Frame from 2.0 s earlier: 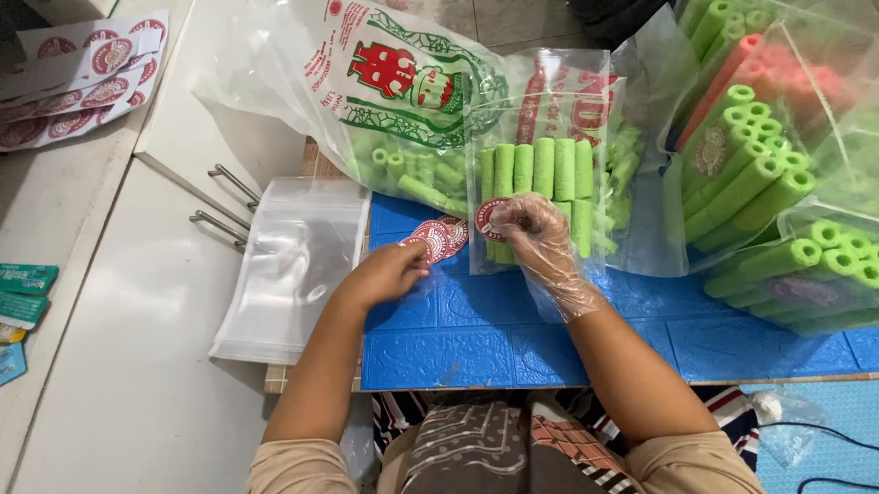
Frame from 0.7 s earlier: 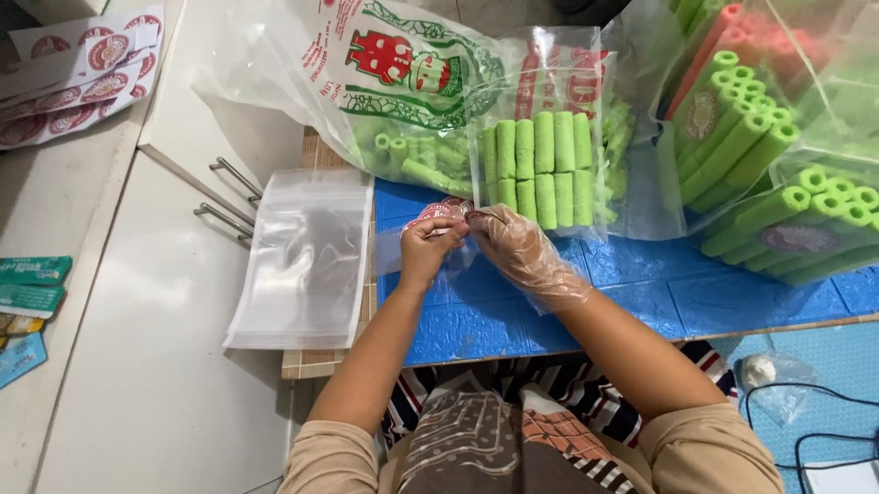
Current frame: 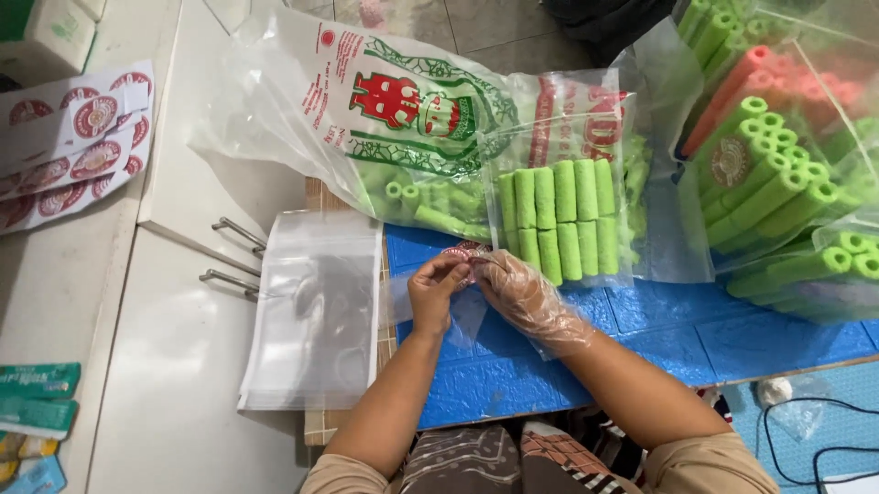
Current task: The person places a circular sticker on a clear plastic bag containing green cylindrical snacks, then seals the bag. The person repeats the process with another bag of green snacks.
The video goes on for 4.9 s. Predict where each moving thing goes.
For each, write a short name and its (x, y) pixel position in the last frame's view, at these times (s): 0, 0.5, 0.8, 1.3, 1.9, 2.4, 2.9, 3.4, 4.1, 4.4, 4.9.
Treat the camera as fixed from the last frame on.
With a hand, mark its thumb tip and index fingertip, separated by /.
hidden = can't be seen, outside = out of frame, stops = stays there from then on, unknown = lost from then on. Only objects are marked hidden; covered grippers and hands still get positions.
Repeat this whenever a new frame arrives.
round red and white sticker: (478, 261) (474, 259) (479, 261) (480, 261) (482, 256) (491, 262) (505, 246) (506, 252) stops
left hand: (469, 264)/(459, 260) (463, 258)/(456, 256) (465, 260)/(462, 263) (465, 258)/(464, 261) (470, 262)/(472, 265) (479, 262)/(462, 262) (501, 247)/(489, 242) (483, 258)/(493, 258) (494, 261)/(483, 254) stops
right hand: (477, 272)/(479, 274) (475, 275)/(471, 269) (472, 274)/(475, 265) (478, 271)/(484, 272) (482, 260)/(485, 253) (487, 269)/(491, 269) (502, 258)/(505, 251) (502, 255)/(507, 256) (497, 264)/(504, 270) stops

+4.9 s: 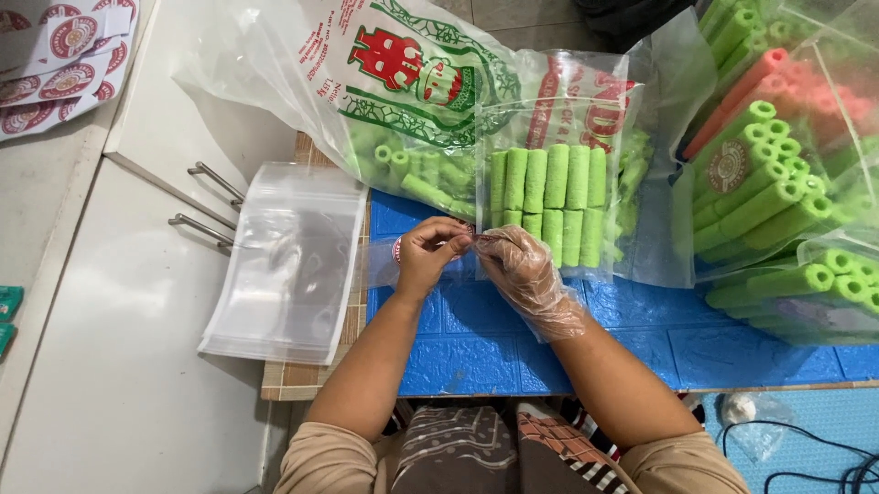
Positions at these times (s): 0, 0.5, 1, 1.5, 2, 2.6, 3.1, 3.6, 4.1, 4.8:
round red and white sticker: (483, 239) (483, 238) (483, 236) (477, 256) (477, 256) (477, 257) (486, 237) (486, 237) (484, 233) (476, 245)
right hand: (477, 246)/(482, 248) (476, 246)/(481, 248) (473, 245)/(477, 244) (461, 259)/(465, 251) (463, 252)/(468, 249) (464, 256)/(463, 252) (474, 245)/(482, 246) (474, 247)/(481, 248) (472, 245)/(475, 242) (465, 258)/(467, 247)

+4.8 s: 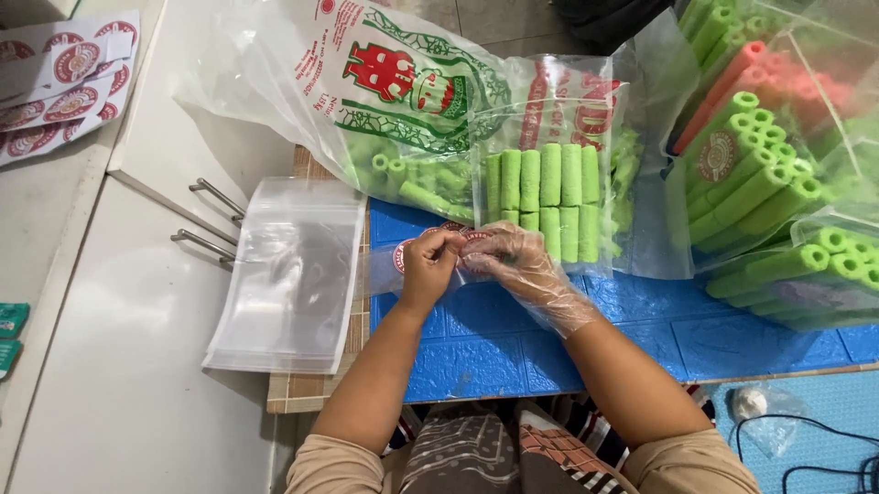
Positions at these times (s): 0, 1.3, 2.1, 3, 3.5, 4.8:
round red and white sticker: (475, 248) (491, 233) (497, 240) (494, 243) (485, 246) (486, 246)
right hand: (465, 261)/(466, 250) (477, 241)/(479, 239) (484, 236)/(487, 247) (478, 244)/(485, 241) (475, 244)/(484, 252) (478, 241)/(492, 254)

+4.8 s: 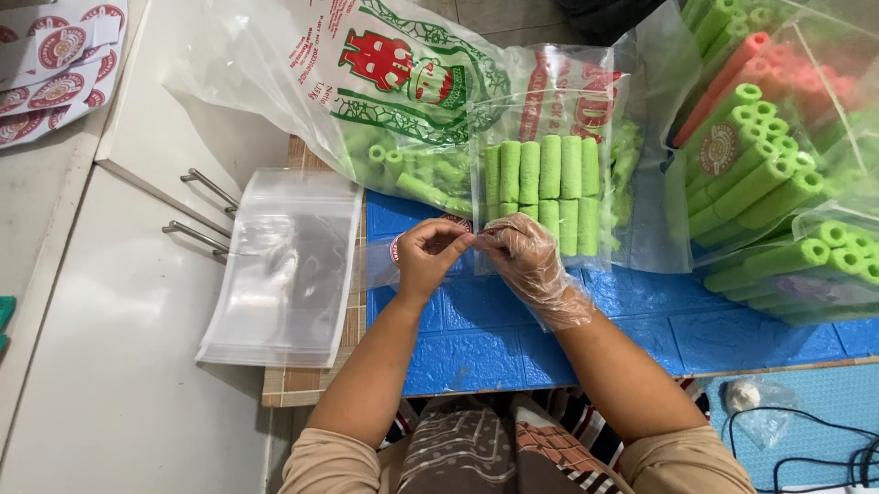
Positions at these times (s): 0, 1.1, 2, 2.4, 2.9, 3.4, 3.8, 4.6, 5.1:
round red and white sticker: (485, 239) (485, 239) (477, 232) (482, 227) (478, 233) (480, 245) (480, 246) (472, 244) (463, 240)
left hand: (476, 236)/(466, 232) (478, 237)/(467, 232) (455, 227)/(451, 228) (458, 235)/(458, 232) (455, 234)/(455, 231) (469, 241)/(455, 214) (468, 238)/(452, 215) (466, 241)/(449, 200) (466, 238)/(444, 196)
right hand: (477, 233)/(491, 246) (476, 234)/(487, 249) (473, 240)/(470, 228) (481, 230)/(497, 213) (477, 233)/(487, 201) (471, 246)/(475, 229) (488, 230)/(486, 219) (485, 237)/(495, 205) (480, 237)/(490, 220)

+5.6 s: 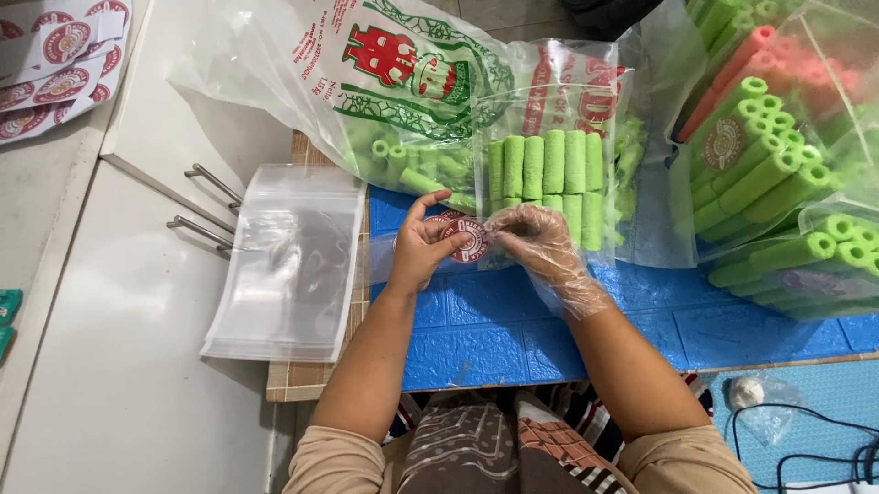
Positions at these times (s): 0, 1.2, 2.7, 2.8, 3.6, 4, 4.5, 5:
round red and white sticker: (466, 240) (468, 249) (468, 249) (466, 247) (478, 235) (484, 231) (544, 181) (602, 161)
left hand: (474, 237)/(451, 191) (480, 252)/(463, 200) (476, 248)/(462, 199) (473, 245)/(459, 197) (457, 225)/(455, 216) (462, 229)/(459, 219) (460, 220)/(457, 209) (506, 204)/(467, 182)
right hand: (479, 234)/(482, 225) (487, 239)/(491, 209) (485, 243)/(495, 207) (495, 220)/(503, 194) (494, 247)/(498, 234) (494, 236)/(498, 208) (563, 182)/(568, 185) (614, 158)/(611, 158)

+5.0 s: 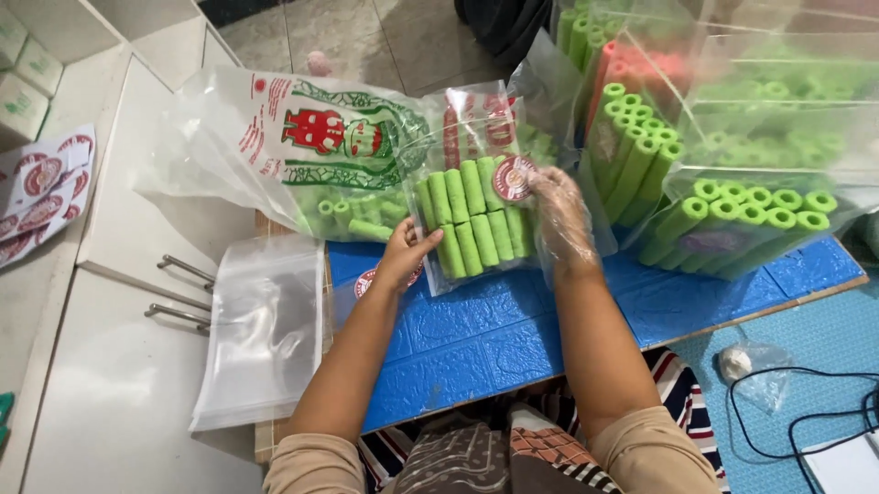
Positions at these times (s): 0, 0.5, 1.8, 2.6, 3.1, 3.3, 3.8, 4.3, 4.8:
round red and white sticker: (514, 178) (483, 203) (470, 279) (442, 310) (433, 315) (424, 319) (408, 328) (404, 325) (411, 317)
clear zip bag of green snack rolls: (471, 203) (449, 211) (414, 306) (418, 315) (419, 316) (418, 317) (416, 321) (417, 320) (422, 311)
left hand: (445, 233)/(413, 221) (431, 242)/(397, 212) (379, 307)/(395, 257) (397, 300)/(407, 266) (398, 303)/(407, 269) (401, 303)/(408, 267) (402, 306)/(411, 272) (399, 308)/(409, 270) (394, 305)/(403, 271)
right hand: (521, 173)/(522, 174) (483, 200)/(492, 198) (480, 281)/(463, 264) (457, 308)/(459, 300) (448, 304)/(451, 297) (447, 314)/(445, 305) (434, 318)/(436, 314) (437, 318)/(436, 312) (447, 289)/(447, 283)

